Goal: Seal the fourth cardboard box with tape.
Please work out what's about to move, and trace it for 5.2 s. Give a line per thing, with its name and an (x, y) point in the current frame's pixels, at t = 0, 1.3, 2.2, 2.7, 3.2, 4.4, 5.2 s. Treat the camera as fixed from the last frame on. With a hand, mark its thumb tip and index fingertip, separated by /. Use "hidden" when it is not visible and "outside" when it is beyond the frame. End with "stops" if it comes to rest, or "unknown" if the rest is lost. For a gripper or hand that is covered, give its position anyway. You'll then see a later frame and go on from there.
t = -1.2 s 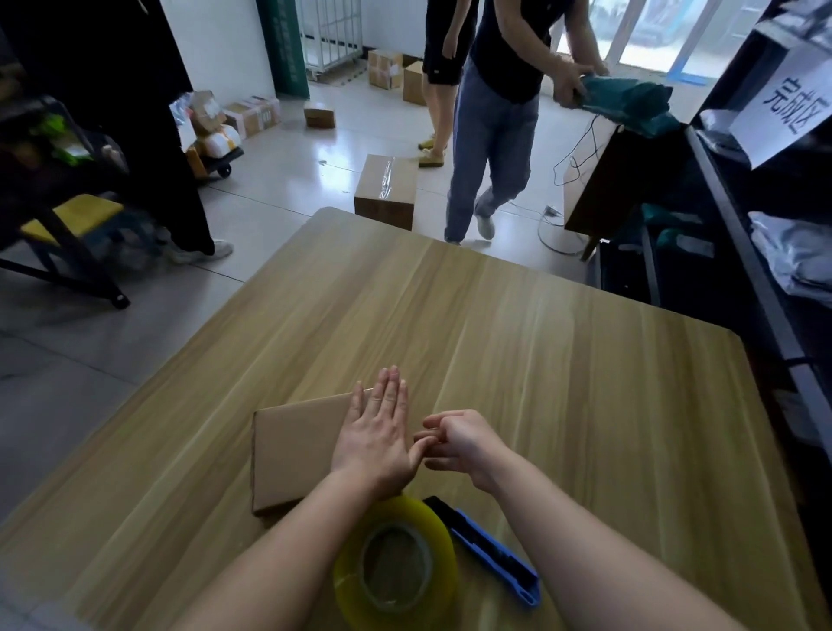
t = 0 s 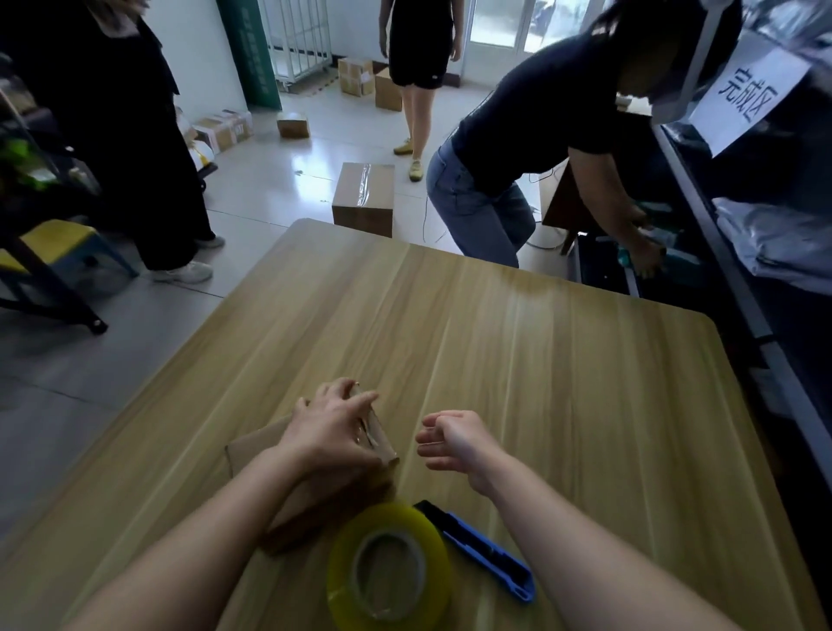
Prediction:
small brown cardboard box with white shipping label: (312, 474) (324, 456) (303, 471) (311, 472) (294, 481) (298, 477) (305, 467)
left hand: (387, 455)/(379, 383) (370, 382)/(327, 351) (357, 376)/(363, 354) (374, 393)/(372, 358) (281, 375)/(278, 393) (261, 418)/(292, 435) (261, 411)/(280, 418)
right hand: (439, 427)/(422, 424) (368, 414)/(373, 396) (365, 398)/(354, 389) (391, 396)/(375, 389) (356, 386)/(356, 408) (333, 414)/(353, 408) (343, 410)/(358, 395)

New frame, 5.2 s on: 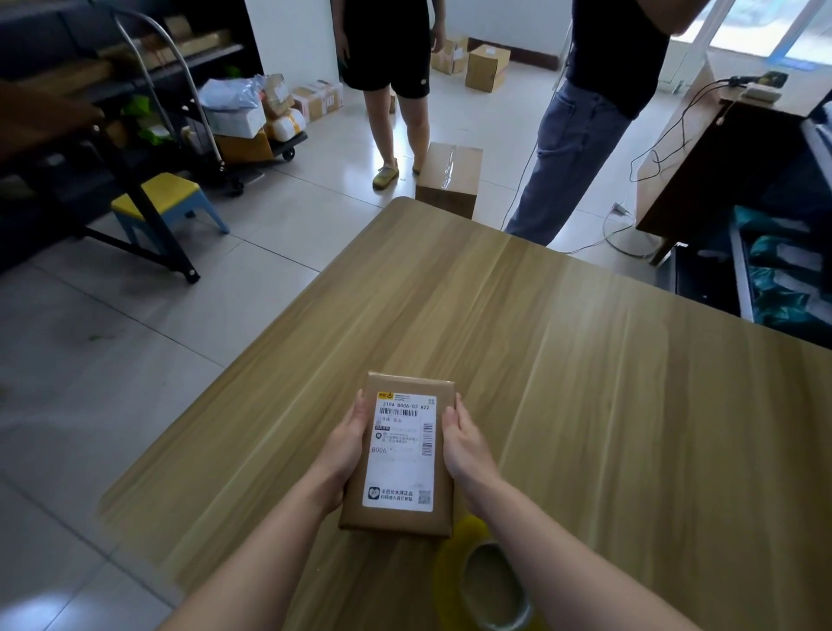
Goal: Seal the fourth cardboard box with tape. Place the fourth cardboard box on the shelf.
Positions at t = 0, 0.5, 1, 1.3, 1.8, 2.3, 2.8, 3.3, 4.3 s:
small brown cardboard box with white shipping label: (402, 454) (400, 453) (499, 374) (616, 363) outside hidden hidden hidden hidden
left hand: (369, 390)/(379, 398) (365, 436)/(363, 430) (445, 348)/(457, 354) (559, 319)/(570, 327) outside unknown
right hand: (447, 403)/(457, 389) (441, 440)/(448, 437) (553, 360)/(547, 367) (684, 370)/(675, 362) outside unknown

